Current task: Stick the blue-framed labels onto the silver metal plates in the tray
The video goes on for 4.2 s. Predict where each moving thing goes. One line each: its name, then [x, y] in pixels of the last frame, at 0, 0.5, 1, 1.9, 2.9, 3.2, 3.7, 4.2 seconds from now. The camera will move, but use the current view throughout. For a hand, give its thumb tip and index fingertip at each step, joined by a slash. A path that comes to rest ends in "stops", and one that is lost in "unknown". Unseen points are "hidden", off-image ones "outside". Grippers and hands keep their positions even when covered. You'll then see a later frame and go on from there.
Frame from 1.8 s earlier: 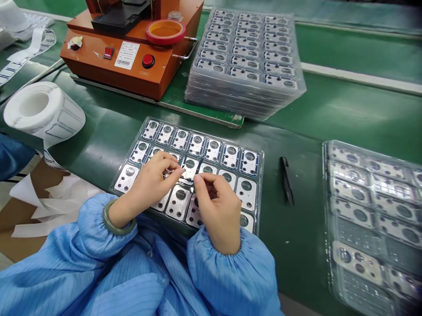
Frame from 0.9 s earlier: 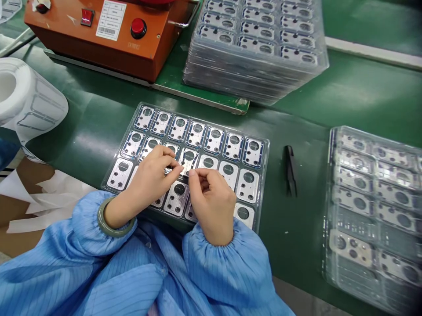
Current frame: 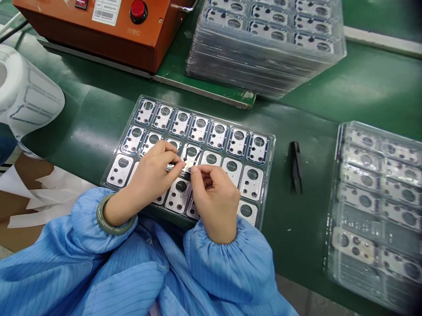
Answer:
blue-framed label: [190, 158] [191, 158] [191, 160] [195, 161] [205, 160] [203, 162] [195, 167] [186, 171]
silver metal plate: [191, 156] [191, 156] [191, 156] [195, 160] [204, 160] [203, 161] [195, 167] [185, 171]
left hand: [181, 162]/[181, 165] [180, 163]/[182, 166] [180, 165]/[182, 165] [181, 162]/[184, 161] [188, 164]/[189, 161] [186, 165]/[186, 167] [182, 167]/[186, 158] [173, 170]/[187, 142]
right hand: [196, 168]/[193, 173] [196, 169]/[192, 174] [197, 172]/[193, 176] [198, 173]/[198, 172] [200, 181]/[199, 181] [198, 182]/[198, 181] [193, 187]/[193, 189] [189, 190]/[187, 190]

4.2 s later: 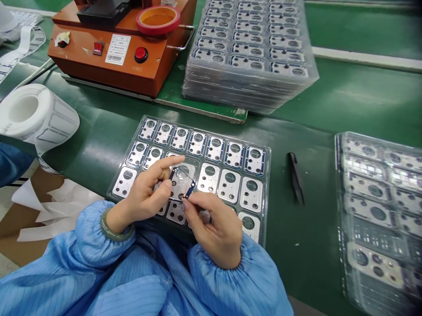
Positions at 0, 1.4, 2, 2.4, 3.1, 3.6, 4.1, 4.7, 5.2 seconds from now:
blue-framed label: [183, 183] [174, 189] [174, 185] [173, 190] [179, 196] [185, 208] [182, 202] [179, 204] [181, 201]
silver metal plate: [183, 183] [173, 189] [174, 185] [173, 190] [178, 196] [184, 209] [182, 203] [179, 205] [181, 201]
left hand: [172, 181]/[182, 156] [166, 175]/[171, 169] [167, 171]/[171, 164] [168, 174]/[171, 172] [175, 181]/[178, 177] [181, 194]/[187, 189] [184, 195]/[185, 192] [177, 191]/[180, 196] [178, 183]/[183, 184]
right hand: [187, 200]/[185, 200] [183, 202]/[181, 203] [184, 205]/[183, 197] [190, 203]/[190, 190] [190, 200]/[189, 211] [197, 196]/[190, 205] [188, 199]/[184, 202] [184, 200]/[181, 204] [192, 199]/[187, 206]

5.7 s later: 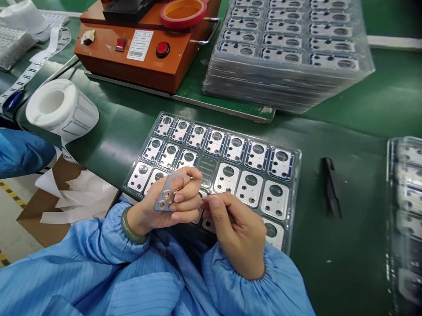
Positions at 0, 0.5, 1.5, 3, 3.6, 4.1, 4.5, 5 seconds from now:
blue-framed label: [169, 192] [172, 197] [180, 202] [198, 176] [206, 169] stops
silver metal plate: [169, 192] [172, 197] [180, 202] [198, 176] [206, 169] stops
left hand: [192, 176]/[198, 177] [192, 177]/[200, 182] [193, 173]/[205, 186] [195, 180]/[205, 171] [213, 209]/[217, 196] [131, 196]/[141, 186] [89, 176]/[88, 175] [97, 177]/[97, 181]
right hand: [212, 197]/[202, 205] [210, 196]/[203, 206] [208, 195]/[201, 206] [207, 185]/[207, 192] [218, 184]/[217, 186] [217, 182]/[220, 183] unknown

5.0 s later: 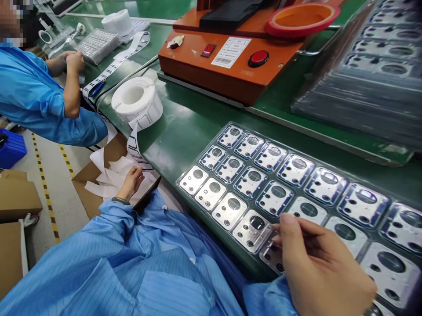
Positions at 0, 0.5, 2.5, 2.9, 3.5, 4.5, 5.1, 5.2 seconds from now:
blue-framed label: hidden hidden [99, 160] [91, 159] [181, 164] [276, 211] [296, 215] [297, 215]
left hand: [141, 167]/[139, 170] [137, 169]/[134, 172] [86, 154]/[90, 155] [76, 154]/[77, 155] [176, 171]/[166, 154] [262, 219]/[285, 198] [275, 214]/[266, 211] [277, 214]/[266, 212]
right hand: [281, 218]/[283, 218] [286, 221]/[284, 221] [277, 220]/[279, 220] [273, 220]/[274, 220] [278, 224]/[276, 222] [280, 230]/[275, 237] [304, 237]/[300, 241] [304, 237]/[300, 242]

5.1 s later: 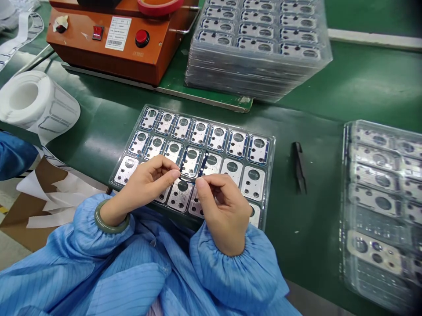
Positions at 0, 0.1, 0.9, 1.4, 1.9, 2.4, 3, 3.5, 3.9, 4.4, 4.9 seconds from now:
silver metal plate: [211, 164] [211, 164] [211, 164] [211, 164] [211, 164] [211, 164] [211, 164] [211, 164] [212, 165] [244, 164] [228, 163]
blue-framed label: [193, 167] [193, 167] [213, 170] [213, 168] [213, 168] [213, 168] [213, 167] [212, 167] [213, 166] [245, 164] [230, 163]
left hand: [181, 172]/[179, 172] [181, 172]/[178, 173] [203, 173]/[204, 176] [200, 173]/[201, 176] [200, 172]/[201, 176] [200, 172]/[201, 176] [199, 172]/[200, 174] [200, 172]/[198, 177] [201, 172]/[202, 174] [208, 167]/[212, 153] [217, 174]/[219, 175]
right hand: [200, 181]/[198, 185] [199, 181]/[199, 186] [223, 179]/[221, 184] [221, 179]/[218, 187] [220, 179]/[217, 187] [220, 178]/[217, 186] [218, 179]/[215, 184] [214, 178]/[215, 187] [219, 178]/[218, 183] [234, 187]/[239, 184] [227, 187]/[227, 183]

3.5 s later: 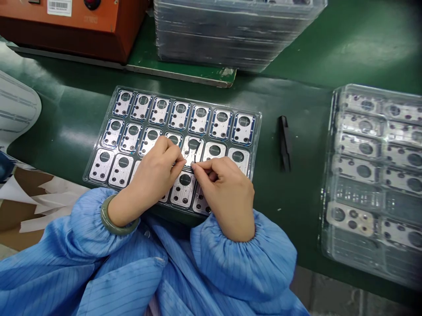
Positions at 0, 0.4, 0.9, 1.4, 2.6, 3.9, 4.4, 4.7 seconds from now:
silver metal plate: [192, 150] [193, 150] [222, 146] [205, 147] [187, 153] [182, 158] stops
blue-framed label: [192, 152] [193, 151] [222, 146] [205, 146] [187, 152] [181, 158] stops
left hand: [180, 160]/[178, 164] [181, 159]/[182, 161] [181, 154]/[186, 138] [192, 161]/[195, 162] [177, 154]/[187, 135] [166, 149]/[175, 138] [163, 143]/[169, 138] [165, 142]/[170, 137]
right hand: [196, 164]/[197, 173] [199, 164]/[199, 168] [211, 172]/[216, 169] [204, 173]/[203, 169] [195, 174]/[194, 172] [196, 175]/[195, 170] [198, 176]/[223, 151] [208, 175]/[204, 161]

